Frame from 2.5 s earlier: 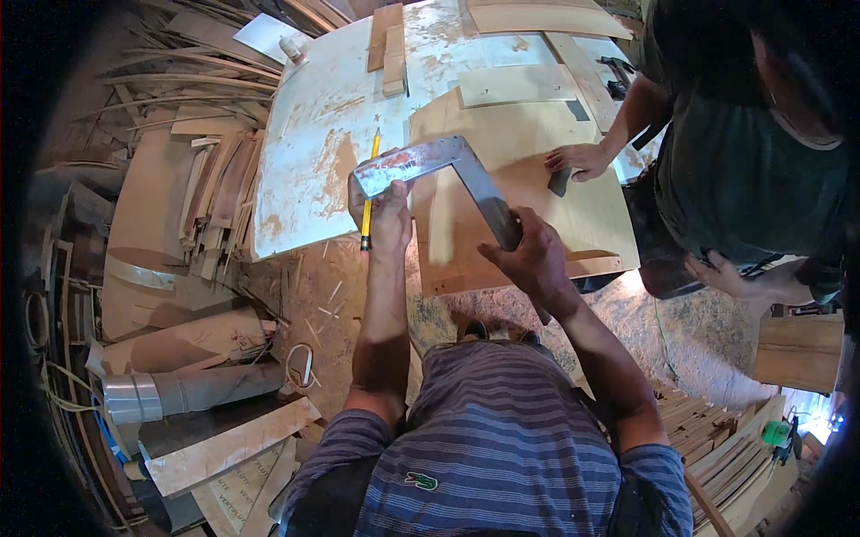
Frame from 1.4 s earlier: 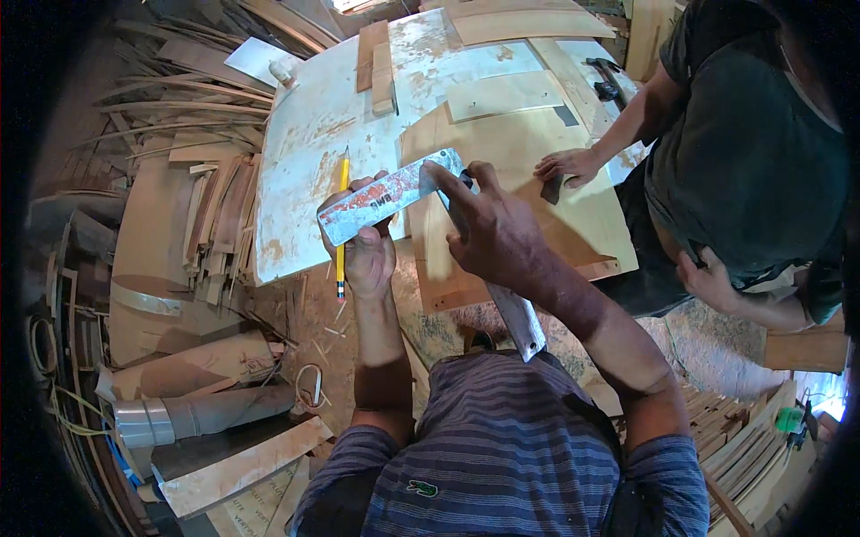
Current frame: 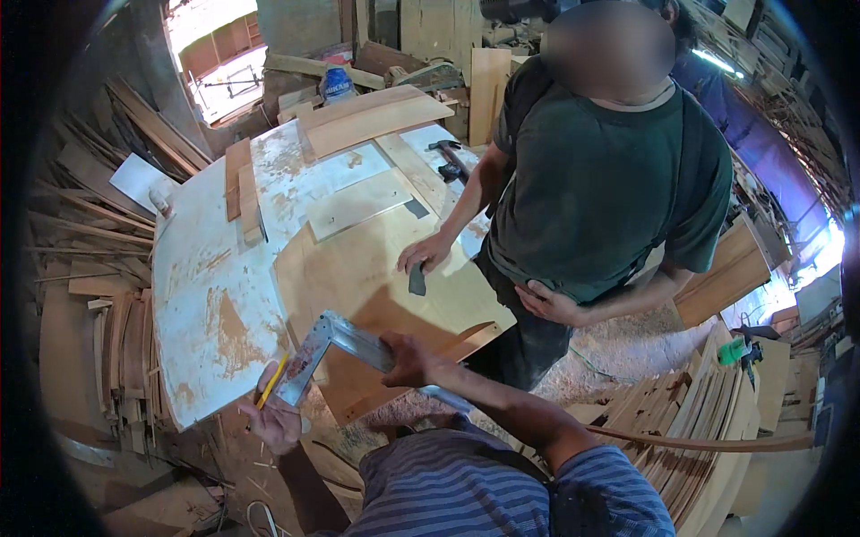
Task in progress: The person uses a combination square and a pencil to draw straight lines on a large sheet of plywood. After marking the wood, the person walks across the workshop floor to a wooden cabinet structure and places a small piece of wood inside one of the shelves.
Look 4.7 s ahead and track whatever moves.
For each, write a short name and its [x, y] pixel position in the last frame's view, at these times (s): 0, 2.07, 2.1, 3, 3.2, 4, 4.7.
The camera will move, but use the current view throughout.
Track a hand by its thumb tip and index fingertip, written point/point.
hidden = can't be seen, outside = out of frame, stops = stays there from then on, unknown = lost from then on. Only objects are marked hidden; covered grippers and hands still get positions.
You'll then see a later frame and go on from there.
metal try square: [344, 336] [220, 338] [224, 340] [290, 362] [292, 359] [285, 351] [281, 326]
yellow pencil: [271, 383] [255, 397] [258, 399] [278, 410] [274, 409] [275, 408] [268, 400]
left hand: [239, 405]/[270, 365] [266, 377]/[265, 379] [267, 379]/[266, 381] [283, 391]/[296, 398] [287, 387]/[296, 394] [289, 388]/[292, 392] [289, 380]/[283, 383]
right hand: [385, 380]/[382, 349] outside outside [431, 396]/[425, 358] [438, 400]/[431, 363] stops

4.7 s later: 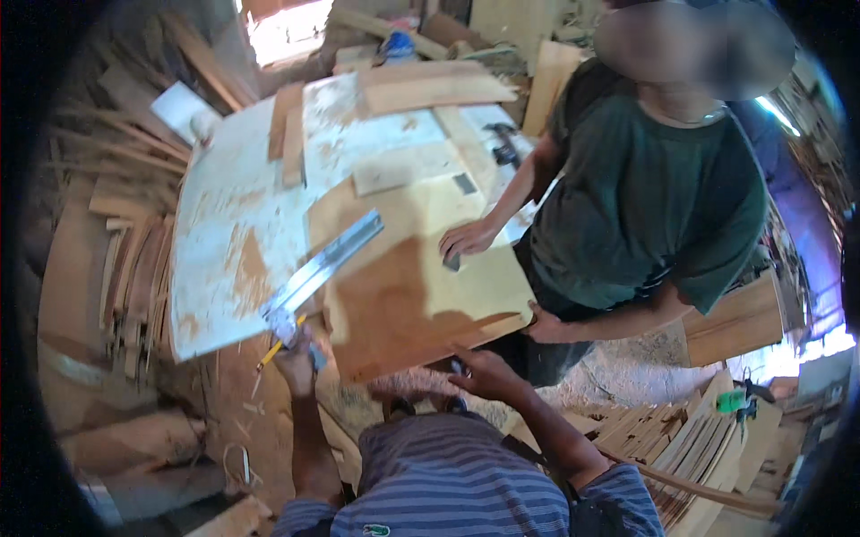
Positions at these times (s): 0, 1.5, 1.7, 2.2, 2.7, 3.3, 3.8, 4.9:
metal try square: [314, 273] [368, 257] [364, 255] [479, 230] [479, 230] [479, 230] hidden hidden
yellow pencil: [278, 345] hidden hidden [368, 346] [433, 404] [467, 393] [444, 393] [583, 390]
left hand: [305, 329]/[297, 331] [340, 290]/[338, 292] [342, 288]/[340, 288] [389, 337]/[387, 332] [450, 413]/[457, 402] [486, 405]/[482, 394] [461, 403]/[457, 396] [588, 403]/[585, 394]
right hand: [452, 380]/[451, 344] [528, 421]/[536, 397] [519, 424]/[528, 402] [506, 467]/[520, 451] [502, 485]/[520, 470] [590, 456]/[602, 450] [604, 460]/[616, 453] [712, 442]/[719, 447]

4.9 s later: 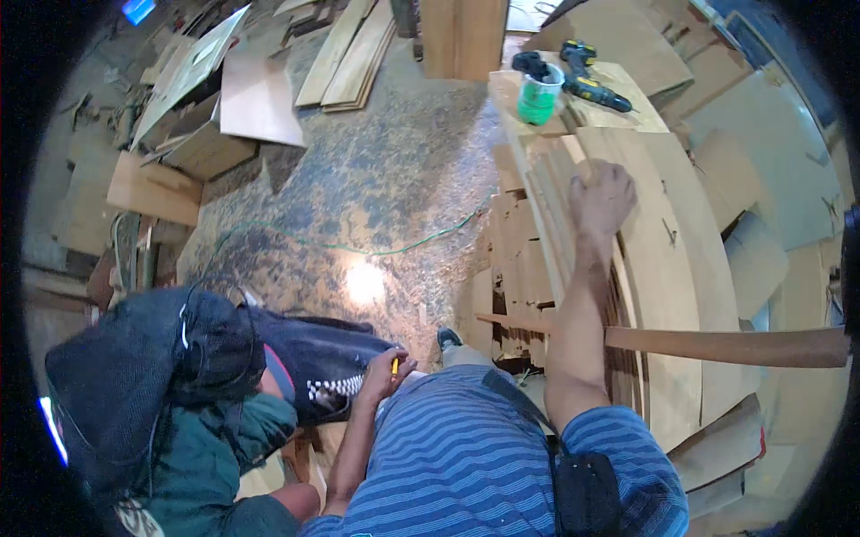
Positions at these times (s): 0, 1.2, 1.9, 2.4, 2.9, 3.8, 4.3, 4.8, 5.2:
yellow pencil: [395, 367] hidden outside [195, 11] [181, 31] hidden hidden [57, 318] [148, 305]
left hand: [413, 364]/[406, 356] [340, 245]/[341, 257] outside outside [212, 19]/[198, 19] [106, 140]/[105, 142] [79, 188]/[78, 190] [85, 290]/[83, 291] [148, 297]/[145, 304]
right hand: [580, 177]/[600, 165] [576, 149]/[594, 137] outside outside outside unknown

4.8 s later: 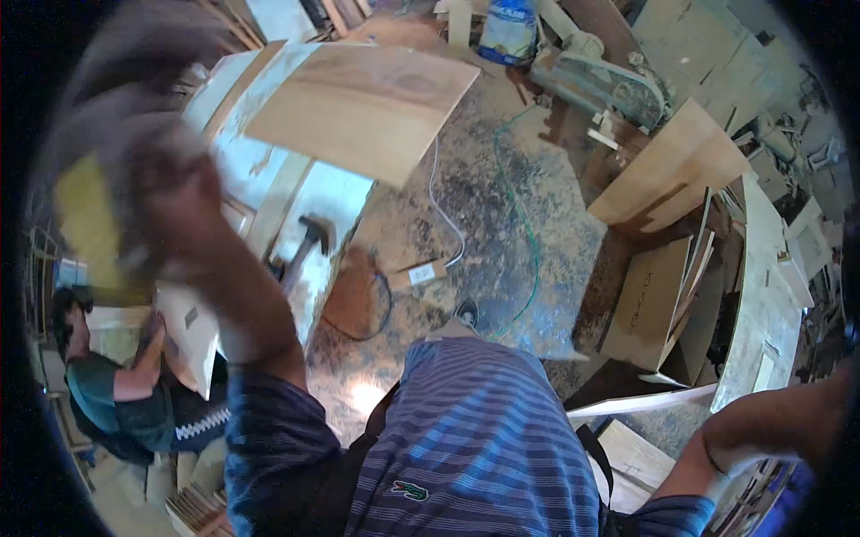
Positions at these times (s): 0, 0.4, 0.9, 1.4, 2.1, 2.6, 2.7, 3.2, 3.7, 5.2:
yellow pencil: [91, 228] [391, 200] [371, 157] [381, 110] [425, 42] [433, 93] [429, 95] [373, 82] [350, 40] hidden
left hand: [341, 114]/[345, 100] [409, 202]/[400, 189] [383, 157]/[369, 149] [398, 104]/[383, 106] [438, 38]/[428, 40] [443, 86]/[437, 95] [437, 89]/[431, 98] [376, 77]/[379, 85] [353, 38]/[354, 42] outside

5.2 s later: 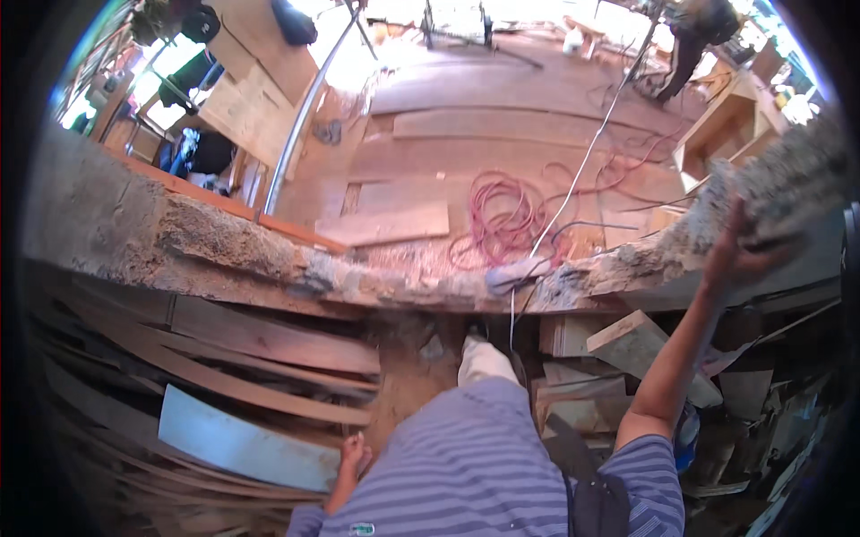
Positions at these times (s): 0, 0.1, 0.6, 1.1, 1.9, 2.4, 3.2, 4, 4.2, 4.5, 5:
left hand: [361, 435]/[360, 446] [359, 416]/[363, 431] [361, 277]/[364, 295] [417, 215]/[412, 227] [429, 138]/[423, 155] [444, 108]/[438, 121] [419, 117]/[418, 131] [476, 74]/[472, 87] [511, 57]/[506, 70] [532, 31]/[528, 39] [532, 19]/[528, 25]
right hand: [736, 193]/[802, 230] [739, 197]/[807, 231] [749, 217]/[804, 249] [711, 249]/[754, 290] [589, 248]/[619, 265] [543, 218]/[566, 229] [609, 212]/[616, 221] [607, 108]/[614, 114] [626, 114]/[632, 122] [614, 124]/[616, 131] [631, 89]/[633, 95]

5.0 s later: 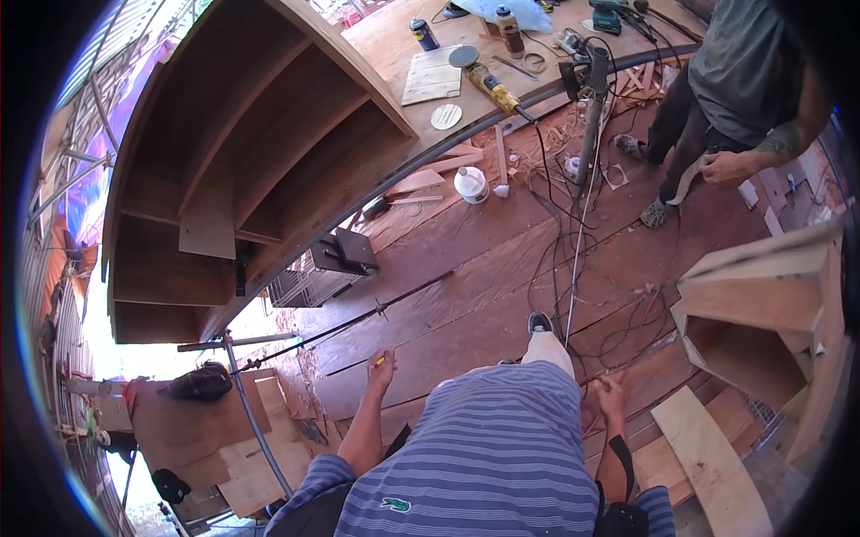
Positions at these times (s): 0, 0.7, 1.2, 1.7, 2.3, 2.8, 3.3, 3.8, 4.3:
yellow pencil: [380, 361] [397, 347] hidden hidden [426, 238] [399, 287] [392, 352] [393, 315] [399, 332]
left hand: [392, 348]/[395, 355] [405, 333]/[412, 344] [390, 263]/[398, 277] [422, 256]/[422, 272] [446, 232]/[446, 247] [412, 278]/[415, 291] [400, 337]/[407, 349] [405, 302]/[410, 315] [413, 319]/[416, 333]
right hand: [592, 386]/[598, 380] [577, 292]/[588, 281] [590, 288]/[608, 285] [609, 302]/[626, 302] [615, 339]/[643, 331] [580, 315]/[596, 299] [604, 240]/[625, 224] [639, 268]/[651, 255] [638, 318]/[648, 307]

